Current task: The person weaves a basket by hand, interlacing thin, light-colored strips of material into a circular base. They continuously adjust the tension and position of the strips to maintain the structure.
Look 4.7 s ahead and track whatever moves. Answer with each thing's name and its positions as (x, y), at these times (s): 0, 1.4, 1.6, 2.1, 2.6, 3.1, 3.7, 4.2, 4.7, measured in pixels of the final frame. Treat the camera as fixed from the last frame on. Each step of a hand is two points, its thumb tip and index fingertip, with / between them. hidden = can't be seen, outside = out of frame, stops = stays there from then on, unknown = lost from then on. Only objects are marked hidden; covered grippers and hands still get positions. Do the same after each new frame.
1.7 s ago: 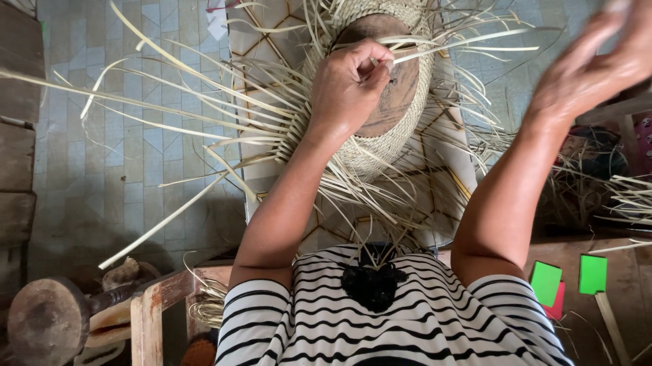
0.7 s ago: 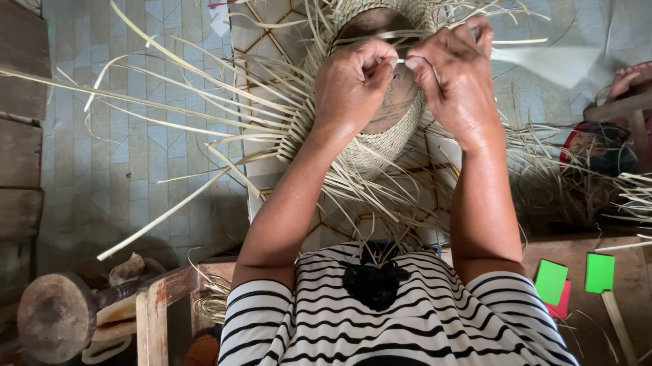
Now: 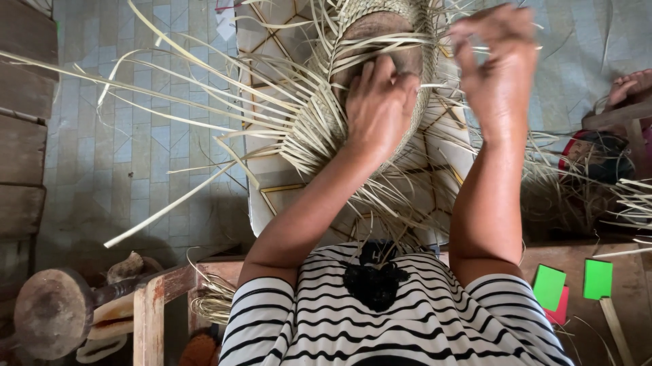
left hand: (414, 84)/(409, 81) (370, 74)/(377, 80) (371, 76)/(378, 83) (374, 73)/(380, 82) (375, 64)/(378, 74) (392, 68)/(394, 69) (388, 69)/(390, 74) (385, 73)/(397, 66) (396, 81)/(395, 69)
right hand: (464, 37)/(450, 35) (430, 57)/(415, 56) (485, 43)/(470, 43) (590, 54)/(581, 45) (394, 53)/(397, 60) (435, 63)/(429, 61) outside/(635, 70) (552, 52)/(541, 43) (420, 77)/(406, 81)

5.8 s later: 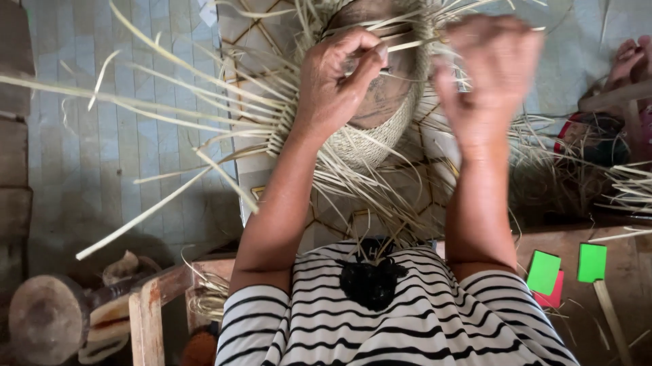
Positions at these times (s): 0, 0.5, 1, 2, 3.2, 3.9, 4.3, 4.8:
woven straw basket on wooden mold: (367, 81) (377, 83) (371, 83) (350, 84) (363, 80) (370, 81) stops
left hand: (376, 50)/(383, 64) (387, 51)/(391, 66) (400, 73)/(404, 73) (325, 60)/(324, 47) (410, 36)/(406, 41) (401, 46)/(403, 52) (412, 57)/(413, 53) (412, 40)/(410, 53)
right hand: (445, 47)/(452, 26) (526, 32)/(511, 31) outside (355, 55)/(354, 48) (437, 33)/(430, 31) (547, 25)/(559, 7) (424, 45)/(429, 38) (532, 29)/(516, 35)

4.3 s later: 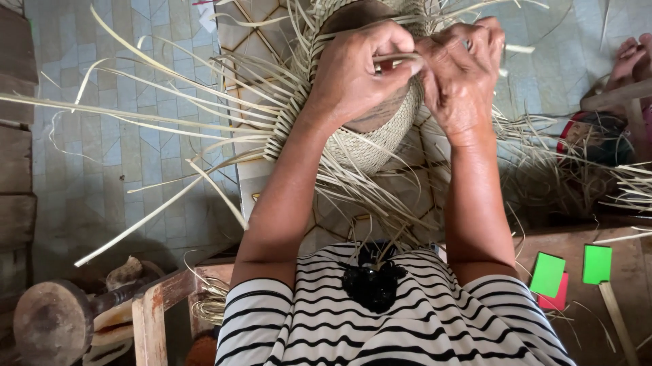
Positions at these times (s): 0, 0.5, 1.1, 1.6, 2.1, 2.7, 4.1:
left hand: (405, 64)/(405, 60) (404, 48)/(402, 60) (411, 57)/(420, 48) (416, 56)/(415, 61) (406, 58)/(401, 62) (406, 50)/(406, 54) (352, 44)/(344, 25)
right hand: (417, 51)/(422, 44) (525, 33)/(510, 39) outside/(651, 30) (442, 58)/(430, 53) (489, 45)/(466, 54) (639, 41)/(618, 45) (431, 94)/(425, 106)

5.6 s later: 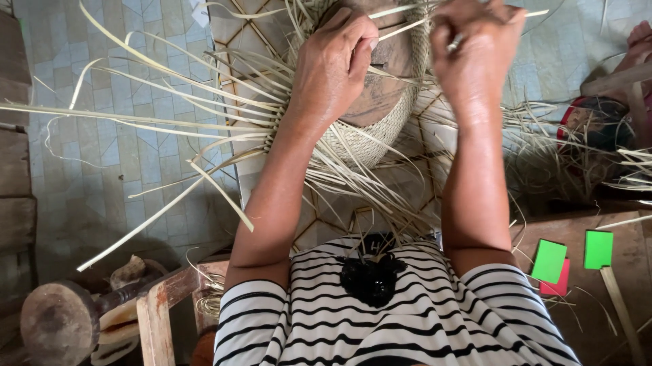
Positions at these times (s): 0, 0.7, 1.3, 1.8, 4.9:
woven straw basket on wooden mold: (363, 81) (359, 83) (355, 81) (353, 84) (345, 68)
left hand: (360, 37)/(363, 52) (361, 36)/(366, 48) (364, 39)/(367, 48) (363, 37)/(365, 43) (425, 27)/(430, 42)
right hand: (449, 29)/(436, 34) (387, 28)/(389, 21) outside (388, 34)/(379, 25) outside

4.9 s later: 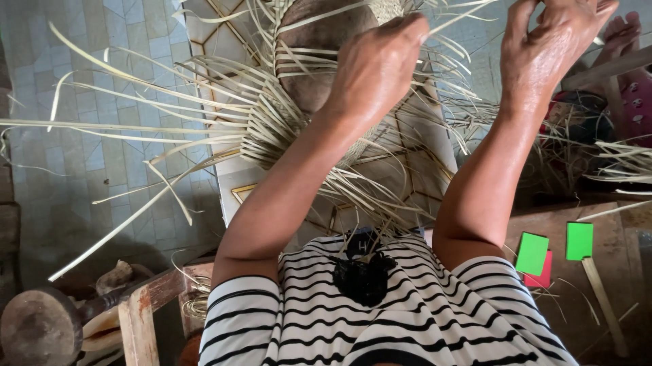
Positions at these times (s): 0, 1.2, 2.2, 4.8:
woven straw basket on wooden mold: (336, 76) (326, 86) (332, 85) (323, 88)
left hand: (415, 36)/(420, 50) (341, 89)/(349, 102) (354, 91)/(358, 85) (392, 102)/(389, 103)
right hand: outside/(524, 1) (398, 36)/(391, 38) (537, 57)/(519, 55) (590, 61)/(578, 57)

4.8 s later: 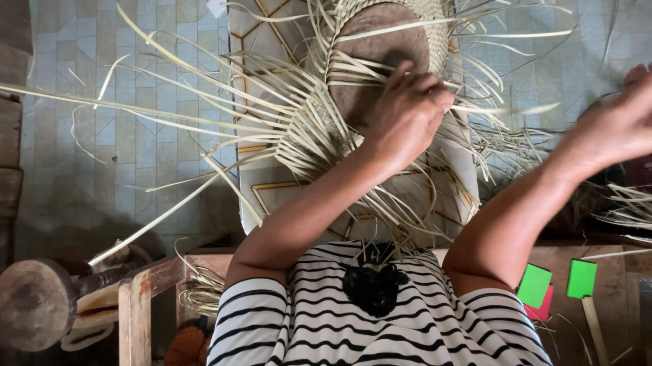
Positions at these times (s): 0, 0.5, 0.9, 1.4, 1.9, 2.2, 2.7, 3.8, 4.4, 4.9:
woven straw basket on wooden mold: (377, 86) (374, 85) (385, 82) (400, 80) (394, 79) (403, 81) (401, 84) (410, 85) (405, 87) (400, 83)
left hand: (446, 109)/(443, 110) (312, 60)/(340, 36) (393, 31)/(409, 10) (408, 32)/(414, 46) (409, 42)/(414, 50) (408, 44)/(411, 50) (415, 40)/(414, 49) (425, 39)/(429, 49) (422, 23)/(411, 45) (419, 10)/(430, 32)
right hand: (638, 97)/(626, 91) (384, 41)/(378, 16) (419, 30)/(408, 24) (490, 37)/(477, 46) (601, 73)/(593, 67) (505, 58)/(517, 44) (429, 38)/(438, 32) outside (422, 89)/(424, 70) (426, 84)/(434, 91)

